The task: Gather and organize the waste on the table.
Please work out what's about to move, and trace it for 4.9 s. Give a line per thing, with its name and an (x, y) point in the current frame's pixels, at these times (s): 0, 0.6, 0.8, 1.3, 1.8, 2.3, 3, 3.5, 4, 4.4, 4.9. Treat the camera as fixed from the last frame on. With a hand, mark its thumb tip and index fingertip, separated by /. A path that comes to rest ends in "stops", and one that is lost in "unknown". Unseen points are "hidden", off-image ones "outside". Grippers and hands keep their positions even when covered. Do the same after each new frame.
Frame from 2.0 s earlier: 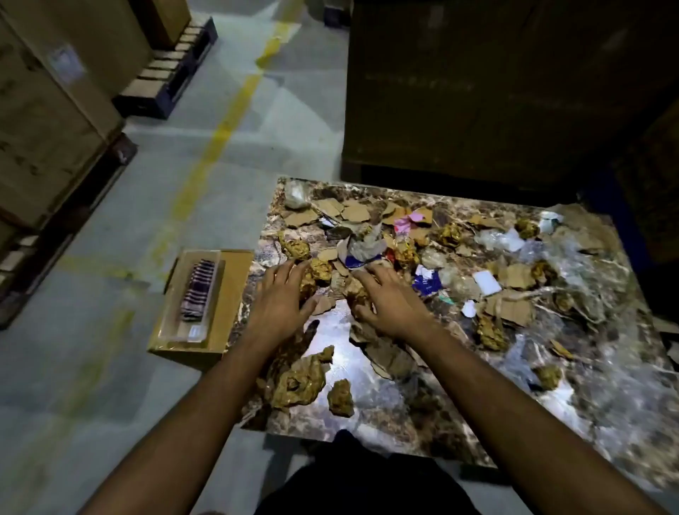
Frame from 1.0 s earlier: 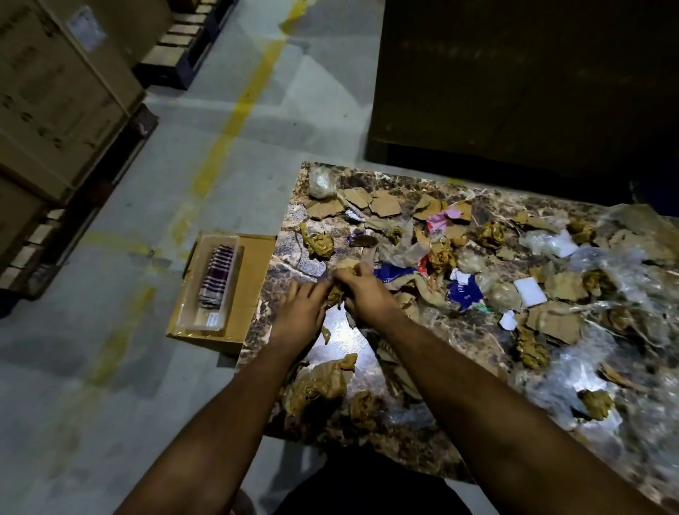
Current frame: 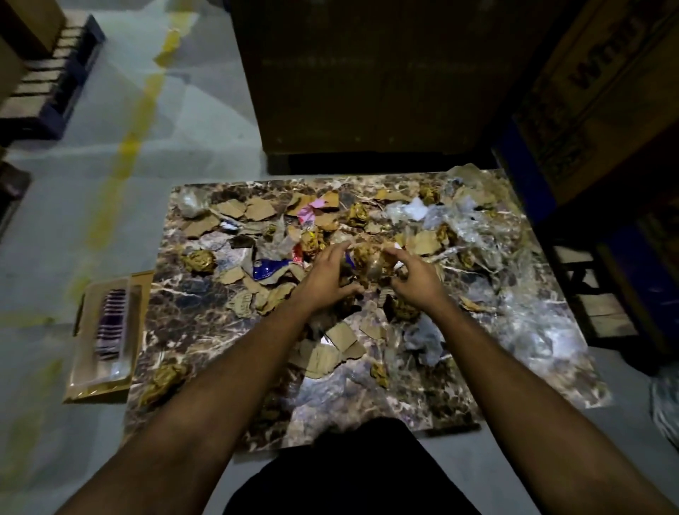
large crumpled brown tape wad: (164, 382) (164, 382) (167, 431) (181, 408) (208, 367) (343, 271) (371, 304) (371, 304) (371, 304) (371, 304) hidden
clump of brown tape scraps: (368, 261) (348, 288) (348, 288) (348, 288) (348, 288) hidden hidden hidden hidden hidden hidden
torn cardboard scraps: (331, 350) (331, 350) (331, 350) (331, 350) (331, 350) (331, 350) (311, 343) (306, 339) (350, 334) (343, 319) hidden
left hand: (362, 289)/(347, 241) (249, 342)/(227, 296) (206, 402)/(181, 335) (215, 411)/(204, 367) (223, 379)/(219, 339) (341, 298)/(336, 243) (289, 366)/(284, 345) (298, 379)/(301, 377) (329, 286)/(322, 270) (323, 293)/(316, 275) (204, 263)/(190, 243)
right hand: (392, 283)/(385, 251) (267, 344)/(260, 312) (236, 426)/(217, 357) (215, 416)/(217, 371) (238, 375)/(231, 342) (354, 292)/(361, 250) (337, 360)/(330, 334) (329, 360)/(327, 352) (409, 267)/(413, 262) (400, 245)/(399, 242) (230, 229)/(224, 202)

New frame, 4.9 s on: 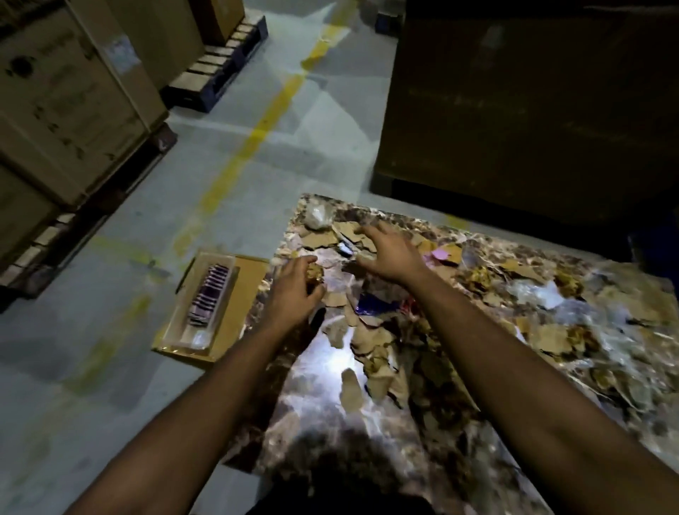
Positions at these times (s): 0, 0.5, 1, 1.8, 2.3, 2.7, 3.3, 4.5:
crumpled brown tape ball: (314, 274) (315, 281) (309, 285) (440, 344) hidden hidden hidden hidden
clear plastic ball: (317, 213) (322, 214) (331, 231) (488, 331) (510, 362) hidden hidden hidden
brownish clear plastic film: (631, 295) (631, 295) (631, 295) (631, 295) (631, 295) (635, 296) (587, 324) (479, 340)
left hand: (321, 284)/(314, 259) (308, 282)/(309, 260) (305, 292)/(306, 268) (455, 364)/(460, 329) (506, 339)/(502, 304) (566, 338)/(560, 306) (529, 333)/(513, 306) (480, 348)/(477, 317)
right hand: (356, 259)/(358, 230) (314, 261)/(308, 221) (324, 270)/(324, 237) (482, 389)/(472, 334) (542, 377)/(555, 317) (640, 323)/(675, 291) (588, 354)/(602, 311) (453, 392)/(482, 328)

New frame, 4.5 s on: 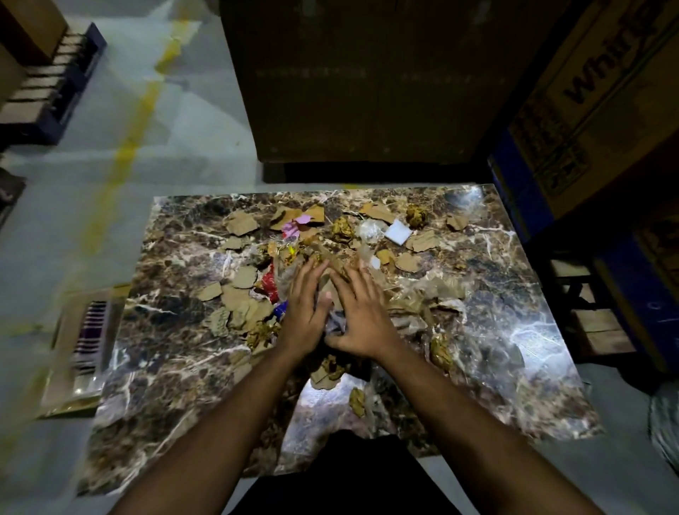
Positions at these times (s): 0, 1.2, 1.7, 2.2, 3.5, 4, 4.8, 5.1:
brownish clear plastic film: (345, 281) hidden hidden hidden (389, 310) (389, 310) (397, 312) (358, 305)
clear plastic sheet: (488, 329) hidden hidden hidden hidden (505, 339) (431, 278) (393, 247)
left hand: (328, 286)/(325, 261) (227, 298)/(216, 277) (216, 299)/(218, 291) (215, 326)/(214, 316) (348, 277)/(347, 256) (374, 300)/(374, 278) (376, 312)/(378, 287) (364, 310)/(355, 272)
right hand: (322, 333)/(334, 270) (239, 250)/(236, 224) (228, 257)/(223, 245) (265, 259)/(251, 258) (446, 278)/(444, 257) (503, 367)/(518, 348) (425, 300)/(427, 281) (363, 299)/(401, 253)

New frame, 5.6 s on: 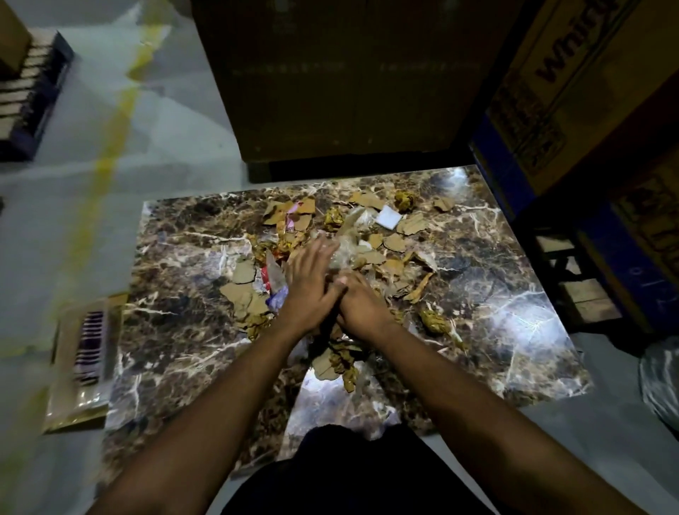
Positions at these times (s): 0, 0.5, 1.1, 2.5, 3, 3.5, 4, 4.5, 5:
bluish crumpled plastic wrap: hidden hidden (397, 369) (389, 318) (382, 311) (374, 304) (366, 297) stops
clear plastic sheet: (346, 246) (361, 286) (365, 286) (356, 282) hidden hidden hidden hidden hidden
left hand: (344, 274)/(334, 240) (368, 301)/(350, 261) (370, 310)/(354, 265) (365, 308)/(349, 265) (352, 307)/(339, 273) (348, 312)/(328, 260) (365, 301)/(345, 256) (357, 295)/(338, 262) (362, 290)/(336, 257)
right hand: (329, 304)/(321, 286) (359, 317)/(355, 265) (422, 326)/(441, 310) (387, 326)/(395, 296) (340, 278)/(345, 263) (331, 255)/(329, 243) (371, 236)/(355, 248) (442, 202)/(444, 200) (382, 210)/(377, 201)

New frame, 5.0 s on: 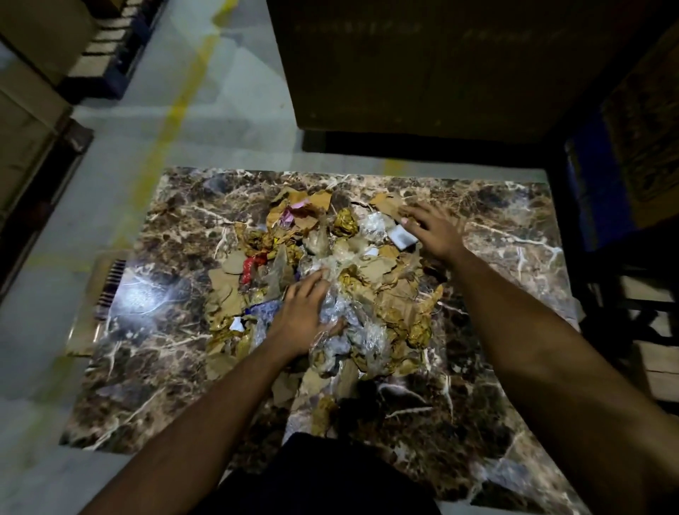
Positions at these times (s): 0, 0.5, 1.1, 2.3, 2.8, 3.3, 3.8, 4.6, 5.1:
red wrapper: (253, 268) (253, 268) (253, 268) hidden hidden hidden hidden hidden (210, 309)
white foam square: (402, 237) hidden hidden (298, 324) (295, 325) (291, 327) (294, 336) (295, 328) (296, 321)
clear plastic sheet: hidden (342, 236) hidden hidden hidden hidden hidden hidden (269, 297)
left hand: (345, 318)/(328, 272) (347, 315)/(330, 273) (320, 317)/(312, 274) (357, 218)/(370, 204) (286, 253)/(303, 227) (279, 260)/(279, 250) (313, 295)/(312, 270) (299, 292)/(305, 265) (190, 283)/(202, 262)
right hand: (402, 224)/(401, 210) (355, 254)/(352, 244) (294, 311)/(293, 288) (299, 329)/(297, 298) (299, 326)/(300, 298) (298, 327)/(299, 302) (299, 322)/(327, 284) (299, 316)/(312, 272) (361, 340)/(390, 297)

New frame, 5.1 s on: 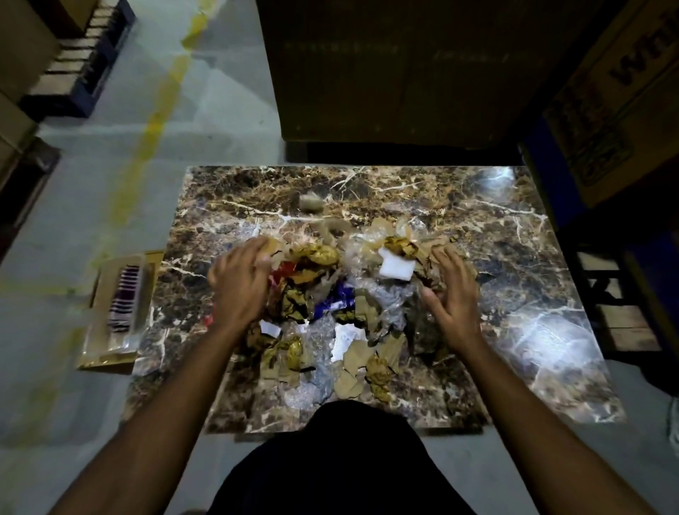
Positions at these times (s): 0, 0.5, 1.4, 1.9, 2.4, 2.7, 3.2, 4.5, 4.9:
blue wrapper: (335, 301) (328, 278) (328, 279) (328, 280) (327, 283) (328, 282) (327, 277) (329, 245) (329, 245)
pink paper scrap: hidden hidden (293, 235) (304, 216) (328, 204) (315, 221) stops
red wrapper: (281, 274) (265, 273) stops
white foam square: (396, 265) (396, 265) (394, 226) (403, 227) (408, 234) (421, 242) stops
bluish crumpled plastic wrap: (387, 297) (381, 287) (392, 306) (392, 306) (386, 328) (387, 335) (387, 335) (368, 325) (367, 313)
clear plastic sheet: (363, 253) (363, 253) (358, 212) (358, 201) (369, 214) (378, 221) stops
left hand: (262, 251)/(263, 237) (290, 290)/(284, 267) (269, 210)/(273, 201) (272, 193)/(289, 195) (285, 274)/(287, 271) (239, 314)/(238, 300) (287, 322)/(265, 305) (318, 344)/(300, 321) (309, 338)/(297, 314)
right hand: (425, 281)/(437, 249) (399, 287)/(416, 260) (431, 196)/(419, 199) (415, 187)/(398, 197) (427, 251)/(424, 242) (469, 313)/(478, 295) (440, 331)/(458, 306) (359, 372)/(375, 356) (367, 362)/(381, 350)

